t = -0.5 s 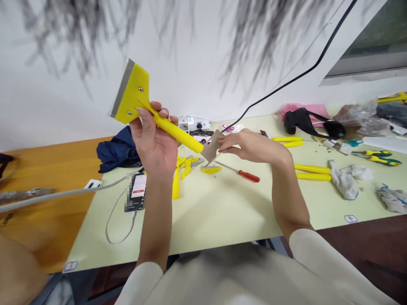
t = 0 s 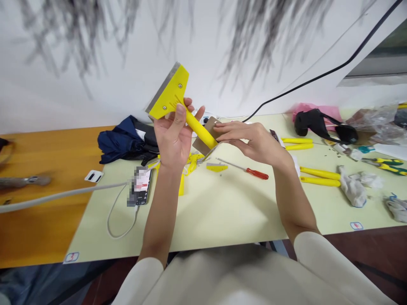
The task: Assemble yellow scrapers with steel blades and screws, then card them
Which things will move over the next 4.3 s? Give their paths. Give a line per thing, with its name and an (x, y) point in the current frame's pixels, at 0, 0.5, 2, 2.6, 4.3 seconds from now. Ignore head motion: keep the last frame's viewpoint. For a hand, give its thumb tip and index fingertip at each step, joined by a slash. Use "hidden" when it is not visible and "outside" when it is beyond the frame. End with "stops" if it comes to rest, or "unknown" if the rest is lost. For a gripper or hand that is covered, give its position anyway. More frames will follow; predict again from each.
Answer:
yellow scraper with steel blade: (181, 108) (191, 114) (208, 140) (251, 145) (286, 180)
black and white packaging card: (209, 138) (211, 123) (206, 118) (264, 117) (268, 165)
pair of carded yellow scrapers: (313, 175) (313, 175) (313, 175) (313, 175) (290, 165)
left hand: (186, 105)/(181, 101) (197, 106)/(189, 102) (202, 118)/(190, 111) (205, 149)/(204, 132) (273, 181)/(287, 179)
right hand: (227, 141)/(214, 145) (220, 130)/(216, 131) (214, 127)/(217, 114) (276, 131)/(274, 115) (287, 152)/(290, 152)

